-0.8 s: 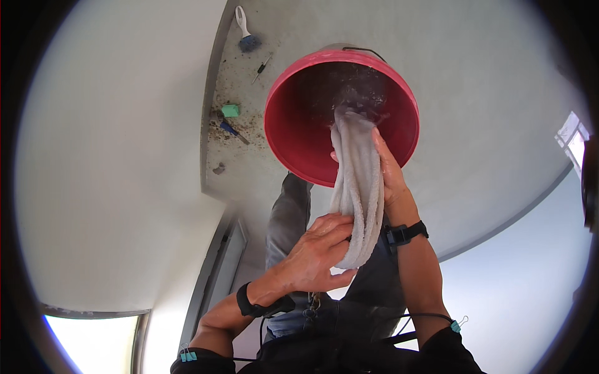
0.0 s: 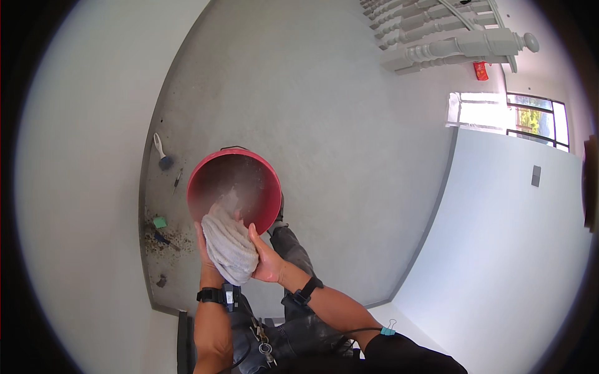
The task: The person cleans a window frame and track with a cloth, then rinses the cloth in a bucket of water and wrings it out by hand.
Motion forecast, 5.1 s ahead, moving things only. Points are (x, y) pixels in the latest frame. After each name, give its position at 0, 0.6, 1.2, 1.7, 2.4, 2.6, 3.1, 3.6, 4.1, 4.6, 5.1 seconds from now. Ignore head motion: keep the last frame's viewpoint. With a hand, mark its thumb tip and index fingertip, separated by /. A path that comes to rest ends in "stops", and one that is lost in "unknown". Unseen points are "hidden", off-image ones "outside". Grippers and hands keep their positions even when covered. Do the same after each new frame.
light gray cloth: (229, 243) (235, 260) (256, 275) (236, 278) outside outside (216, 331) (359, 261) (510, 202) (520, 175) (530, 147)
left hand: (196, 219)/(218, 205) (212, 225)/(213, 219) (200, 238)/(214, 220) (230, 243)/(226, 224) outside/(168, 310) outside/(148, 344) (216, 340)/(212, 305) (202, 246)/(175, 227) (320, 255)/(317, 252) (414, 132)/(406, 136) (484, 93)/(479, 92)
right hand: (255, 222)/(228, 230) (236, 287)/(238, 269) (284, 264)/(239, 275) (230, 325)/(224, 284) outside outside (211, 346)/(201, 317) (365, 296)/(369, 241) (511, 218)/(503, 202) (523, 181)/(516, 177) (532, 148)/(527, 148)

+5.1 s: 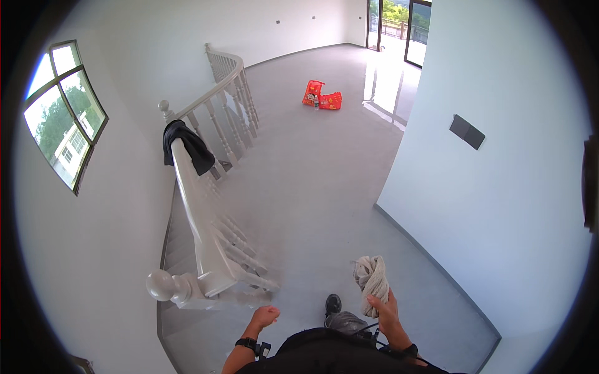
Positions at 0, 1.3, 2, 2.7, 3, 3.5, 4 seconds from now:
light gray cloth: (373, 283) (349, 98) (367, 79) (385, 66) (383, 58) (384, 48) (388, 40)
left hand: (278, 311)/(277, 311) (267, 164)/(267, 168) (308, 98)/(308, 100) (327, 100)/(326, 103) (335, 81)/(334, 83) (348, 65)/(347, 67) (348, 64)/(348, 65)
right hand: (369, 296)/(376, 281) (347, 98)/(352, 103) (364, 78)/(370, 82) (384, 64)/(388, 68) (383, 55)/(385, 60) (384, 47)/(385, 50) (389, 38)/(389, 41)

